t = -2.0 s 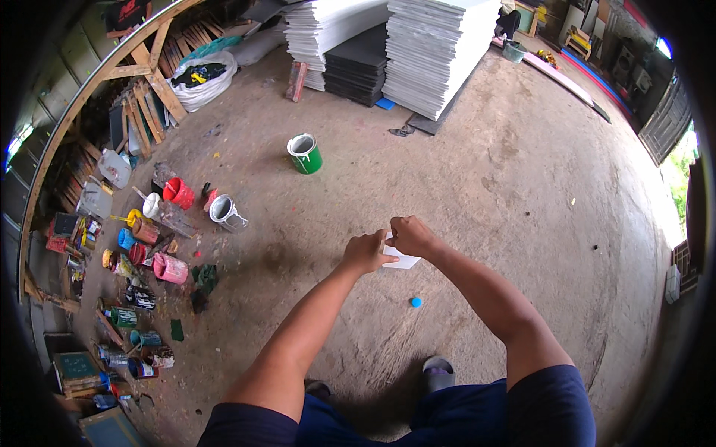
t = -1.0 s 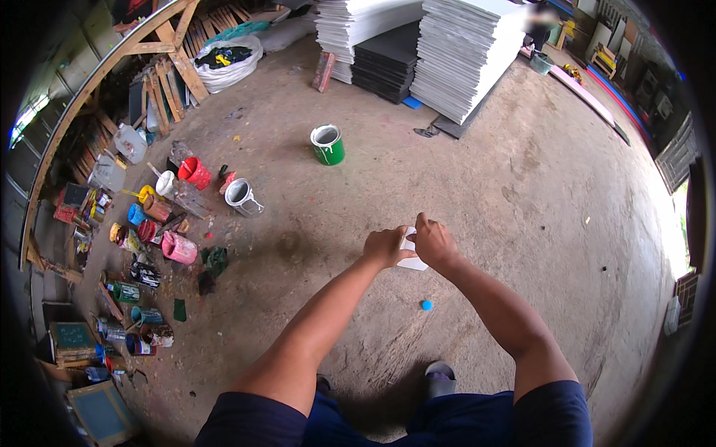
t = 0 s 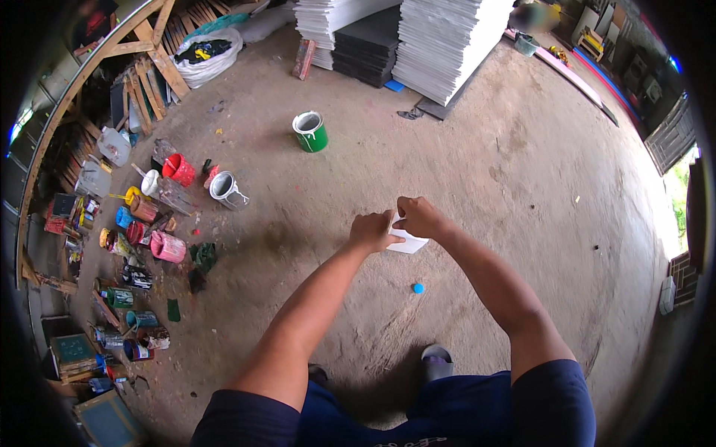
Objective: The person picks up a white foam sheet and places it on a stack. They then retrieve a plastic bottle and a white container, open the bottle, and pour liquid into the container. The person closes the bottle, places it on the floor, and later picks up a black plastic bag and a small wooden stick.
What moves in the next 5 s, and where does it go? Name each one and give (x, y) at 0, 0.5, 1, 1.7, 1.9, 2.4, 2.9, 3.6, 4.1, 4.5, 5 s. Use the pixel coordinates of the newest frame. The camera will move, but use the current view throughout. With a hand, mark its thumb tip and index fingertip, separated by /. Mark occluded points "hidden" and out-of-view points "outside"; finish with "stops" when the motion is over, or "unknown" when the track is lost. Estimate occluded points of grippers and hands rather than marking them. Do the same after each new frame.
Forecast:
small translucent inner plug: hidden hidden hidden (406, 218) (407, 218) hidden hidden hidden hidden (411, 221) (410, 254)
right hand: (397, 226)/(404, 215) (393, 218)/(402, 213) (396, 221)/(403, 215) (406, 226)/(410, 214) (406, 224)/(410, 213) (406, 224)/(416, 211) (404, 228)/(410, 218) (404, 227)/(410, 216) (408, 227)/(411, 219) (410, 225)/(414, 215) (410, 285)/(409, 273)

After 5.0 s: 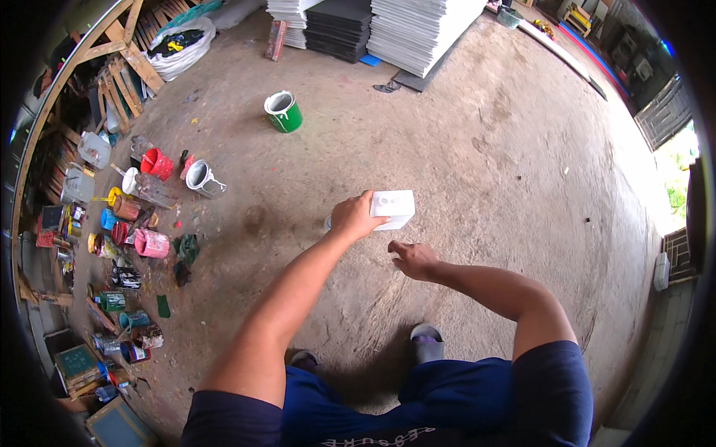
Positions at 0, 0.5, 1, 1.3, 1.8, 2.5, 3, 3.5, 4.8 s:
white plastic jug: (393, 209) (393, 209) (393, 210) (393, 210) (386, 209) (405, 188) (401, 196) (400, 204) (416, 206)
clear plastic bottle: (329, 223) (329, 223) (329, 223) (329, 223) (338, 225) (324, 209) (331, 210) (333, 215) (340, 218)
small translucent inner plug: (390, 230) (392, 256) stops
left hand: (388, 221)/(372, 197) (388, 222)/(372, 199) (388, 224)/(370, 195) (337, 245)/(329, 198) (351, 237)/(338, 208) (344, 212)/(334, 180) (348, 215)/(343, 185) (351, 221)/(348, 189) (354, 224)/(354, 196)
right hand: (394, 262)/(392, 250) (393, 262)/(389, 253) (412, 251)/(417, 229) (403, 232)/(415, 188) (385, 222)/(399, 194) (390, 201)/(384, 159) (388, 206)/(379, 169) (393, 215)/(378, 180) (394, 218)/(375, 190)

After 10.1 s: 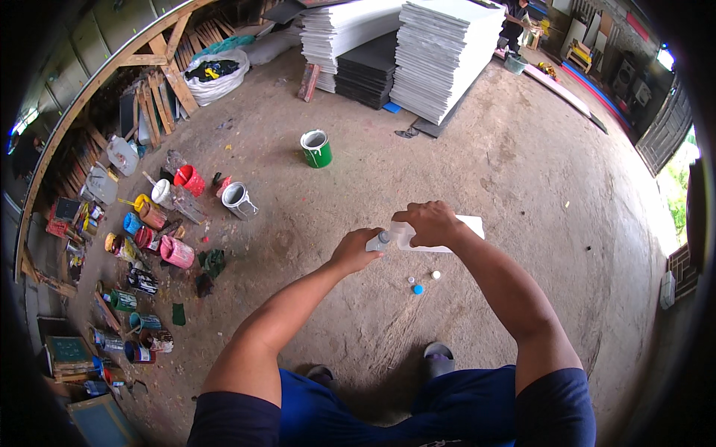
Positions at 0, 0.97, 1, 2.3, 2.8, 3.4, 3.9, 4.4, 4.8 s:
white plastic jug: (436, 232) (435, 237) (435, 237) (434, 234) (433, 235) (432, 236) (405, 235) stops
clear plastic bottle: (376, 242) (376, 249) (376, 249) (375, 245) (375, 246) (375, 247) (367, 239) (360, 243) (364, 246)
left hand: (381, 255)/(384, 235) (381, 260)/(385, 239) (381, 259)/(385, 238) (381, 258)/(384, 236) (380, 258)/(384, 236) (380, 258)/(383, 236) (376, 250)/(373, 226) (369, 250)/(360, 230) (373, 255)/(367, 234)
right hand: (417, 242)/(396, 223) (416, 246)/(397, 227) (416, 245)/(397, 227) (415, 244)/(395, 225) (414, 244)/(395, 226) (414, 245)/(396, 226) (413, 248)/(406, 220) (412, 245)/(416, 219) (422, 251)/(431, 219)

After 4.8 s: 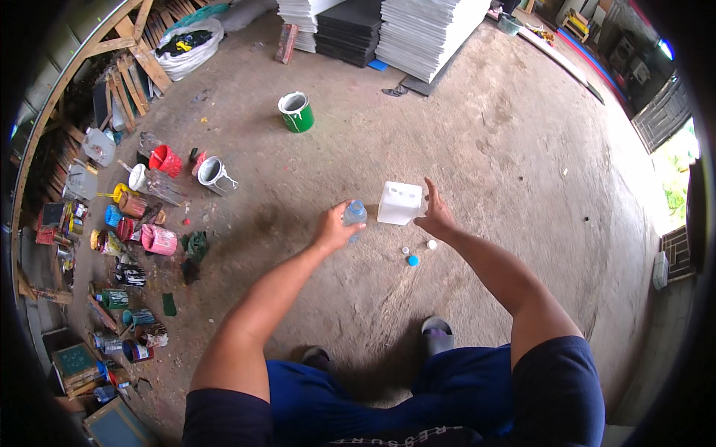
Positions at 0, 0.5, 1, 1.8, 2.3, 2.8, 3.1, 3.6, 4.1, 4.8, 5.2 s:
clear plastic bottle: (354, 217) (359, 222) (359, 223) (354, 225) (351, 226) (355, 227) (355, 227) (356, 227) (356, 223) (357, 229) (356, 235)
small translucent inner plug: (405, 250) (405, 250) (391, 238) (361, 212) (394, 186) stops
left hand: (363, 226)/(355, 203) (367, 228)/(358, 206) (368, 230)/(359, 207) (365, 232)/(358, 208) (361, 235)/(353, 212) (364, 236)/(357, 213) (364, 237)/(357, 214) (365, 236)/(359, 214) (365, 232)/(360, 216) (364, 238)/(357, 216) (364, 245)/(358, 223)
right hand: (416, 219)/(425, 184) (408, 256)/(408, 244) (404, 250)/(404, 247) (367, 213)/(369, 209) (400, 189)/(400, 186) (399, 192)/(400, 191) (396, 191)/(395, 186) (395, 196)/(394, 189) (396, 188)/(396, 185) (436, 216)/(442, 209) (411, 270)/(412, 256)

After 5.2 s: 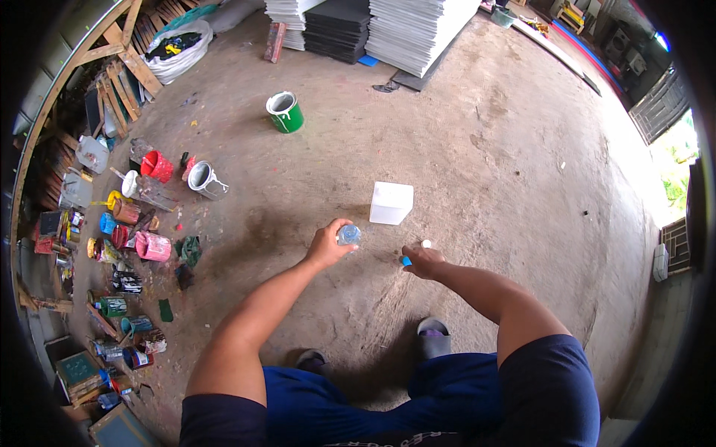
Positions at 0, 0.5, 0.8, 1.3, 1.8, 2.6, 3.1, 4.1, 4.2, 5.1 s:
clear plastic bottle: (348, 236) (351, 236) (350, 237) (350, 237) (349, 237) (353, 233) (349, 252) (349, 264) (349, 264) (331, 258)
blue bottle cap: (406, 260) (386, 250) (353, 233) (351, 232) (350, 231) (350, 219) (355, 234) hidden hidden (326, 256)
left hand: (356, 246)/(350, 224) (359, 249)/(354, 221) (361, 249)/(357, 220) (362, 250)/(357, 223) (361, 249)/(357, 226) (368, 247)/(360, 216) (373, 259)/(373, 234) (377, 268)/(374, 251) (376, 264)/(372, 245) (345, 265)/(337, 248)
right hand: (405, 270)/(406, 255) (391, 255)/(386, 243) (363, 240)/(356, 225) (365, 237)/(354, 228) (355, 237)/(359, 225) (347, 227)/(355, 212) (353, 237)/(363, 222) (361, 245)/(371, 240) (360, 244)/(370, 238) (382, 188)/(384, 185)

